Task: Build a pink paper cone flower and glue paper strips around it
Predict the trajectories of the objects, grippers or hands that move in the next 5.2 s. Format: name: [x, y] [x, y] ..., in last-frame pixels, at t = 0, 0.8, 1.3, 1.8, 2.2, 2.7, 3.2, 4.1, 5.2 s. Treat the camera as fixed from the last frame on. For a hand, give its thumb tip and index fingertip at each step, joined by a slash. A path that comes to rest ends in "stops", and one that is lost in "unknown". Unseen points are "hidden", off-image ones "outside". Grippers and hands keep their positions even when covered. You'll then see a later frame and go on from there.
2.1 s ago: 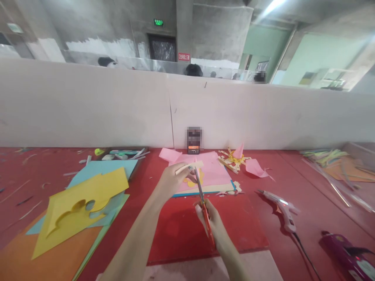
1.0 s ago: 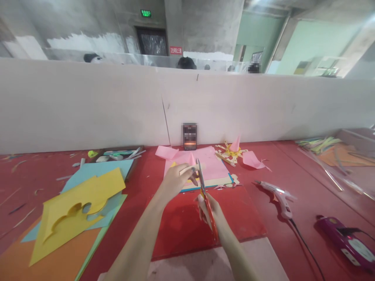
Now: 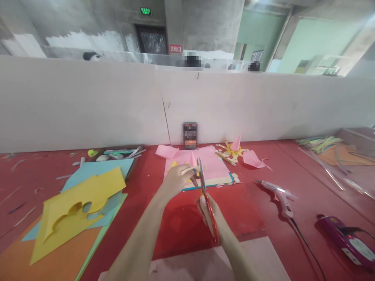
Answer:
yellow and red handled scissors: [205, 196] [208, 196] [209, 196] [208, 196] [227, 184] [226, 169] [233, 174] stops
pink paper cone on yellow flower base: [193, 163] [193, 163] [193, 163] [193, 163] [193, 163] [193, 163] [189, 170] [200, 202] [202, 202]
bunch of beige paper strips: [188, 170] [192, 172] [191, 171] [187, 169] [180, 166] [164, 161] [165, 163] [172, 189] [182, 209]
left hand: [197, 169]/[201, 179] [200, 171]/[204, 179] [198, 171]/[201, 180] [195, 169]/[197, 179] [189, 165]/[191, 173] [171, 161]/[176, 166] [173, 161]/[178, 165] [180, 186]/[183, 193] [189, 204]/[191, 213]
right hand: [201, 196]/[199, 205] [203, 196]/[205, 211] [201, 198]/[208, 211] [200, 198]/[210, 209] [225, 192]/[227, 188] [227, 173]/[229, 174] [191, 158]/[194, 158] [201, 187]/[202, 188] [204, 212]/[207, 190]

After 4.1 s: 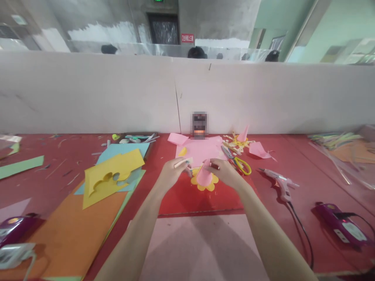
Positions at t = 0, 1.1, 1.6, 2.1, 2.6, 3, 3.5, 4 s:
bunch of beige paper strips: [182, 163] [189, 182] [190, 183] [202, 190] [205, 187] [202, 191] [184, 187] [186, 191]
left hand: [188, 162]/[191, 167] [195, 179]/[197, 186] [195, 182]/[192, 191] [208, 189]/[208, 197] [204, 187]/[204, 187] [200, 190]/[199, 191] [187, 185]/[182, 187] [186, 190]/[181, 191]
right hand: [206, 165]/[206, 168] [207, 187]/[211, 170] [205, 186]/[212, 169] [210, 186]/[209, 190] [214, 183]/[213, 188] [208, 188]/[208, 193] [211, 185]/[212, 190] [205, 194]/[205, 194]

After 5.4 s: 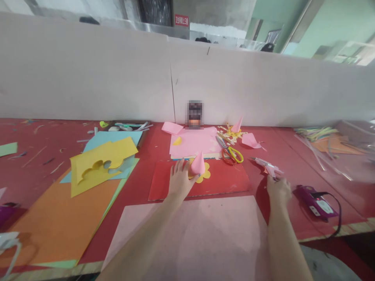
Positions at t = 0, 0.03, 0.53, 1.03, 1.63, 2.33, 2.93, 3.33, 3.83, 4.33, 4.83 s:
pink hot glue gun: [269, 168] [269, 168] [267, 168] [245, 155] [224, 164] [222, 167] stops
beige paper strip: hidden hidden hidden hidden hidden [178, 168] [195, 185] [196, 188] stops
left hand: [197, 175]/[190, 163] [197, 175]/[190, 163] [193, 175]/[189, 164] [194, 175]/[190, 164] [180, 177]/[174, 180] [175, 173]/[174, 178] [196, 188]/[190, 191] [196, 186]/[190, 192] [183, 171]/[187, 167] [179, 169]/[182, 167] [183, 173]/[184, 172]
right hand: [269, 175]/[275, 178] [269, 175]/[275, 178] [267, 176]/[274, 178] [244, 169]/[247, 161] [224, 175]/[230, 169] [221, 179]/[228, 170] stops

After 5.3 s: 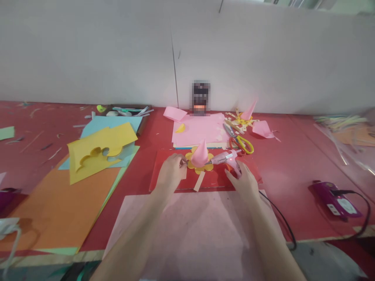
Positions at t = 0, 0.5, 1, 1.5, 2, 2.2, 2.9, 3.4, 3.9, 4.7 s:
pink hot glue gun: [229, 158] [228, 158] [228, 159] [229, 158] [231, 157] [232, 157] [227, 159] [233, 156] stops
left hand: [183, 164]/[186, 163] [183, 161]/[179, 163] [200, 163]/[198, 144] [204, 162]/[193, 140] [202, 162]/[198, 141] [202, 162]/[198, 141] [195, 165]/[194, 150] [202, 161]/[201, 143] [204, 161]/[195, 138] [187, 153]/[190, 150]
right hand: [228, 170]/[234, 161] [228, 170]/[234, 161] [228, 170]/[234, 161] [228, 170]/[234, 161] [229, 169]/[236, 160] [230, 168]/[237, 160] [227, 170]/[232, 162] [232, 168]/[239, 159] stops

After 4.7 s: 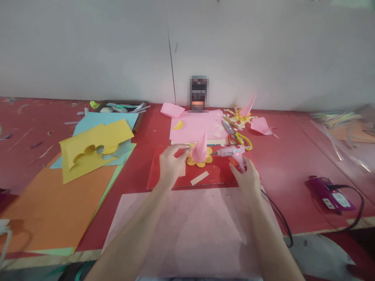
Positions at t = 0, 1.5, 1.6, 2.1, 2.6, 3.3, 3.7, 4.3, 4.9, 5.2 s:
pink hot glue gun: [234, 153] [232, 152] [232, 152] [231, 152] [230, 152] [231, 153] [230, 154] [224, 156] stops
small yellow paper cone: [179, 125] [177, 122] [177, 124] [174, 126] [168, 122] [173, 126] stops
left hand: [185, 151]/[188, 148] [174, 124]/[174, 122] [173, 124]/[173, 122] [169, 122]/[171, 123] [156, 118]/[162, 120] [173, 135]/[171, 131] [185, 154]/[185, 146] [193, 163]/[191, 150] stops
right hand: [232, 164]/[240, 157] [230, 164]/[236, 157] [230, 163]/[235, 158] [230, 164]/[235, 158] [228, 164]/[235, 157] [229, 165]/[236, 157] [229, 165]/[236, 156] [226, 167]/[231, 156] stops

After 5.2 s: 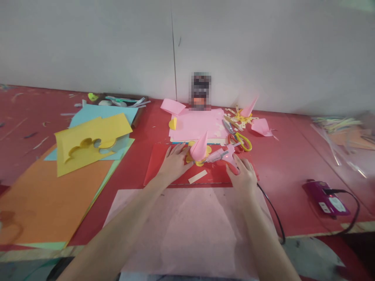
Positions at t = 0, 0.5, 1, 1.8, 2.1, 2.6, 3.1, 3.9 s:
pink hot glue gun: [226, 155] [249, 153] [248, 154] stops
beige paper strip: [197, 176] [197, 176] [200, 175] [210, 169] [205, 168] [203, 166] stops
left hand: [192, 162]/[191, 149] [191, 166]/[188, 166] [191, 180]/[190, 183] [203, 179]/[203, 185] [198, 181]/[202, 187] [194, 178]/[200, 182] stops
right hand: [230, 165]/[232, 155] [243, 161]/[252, 158] [246, 159]/[256, 155] [214, 171]/[211, 174] [209, 173]/[211, 172] [208, 171]/[206, 170] stops

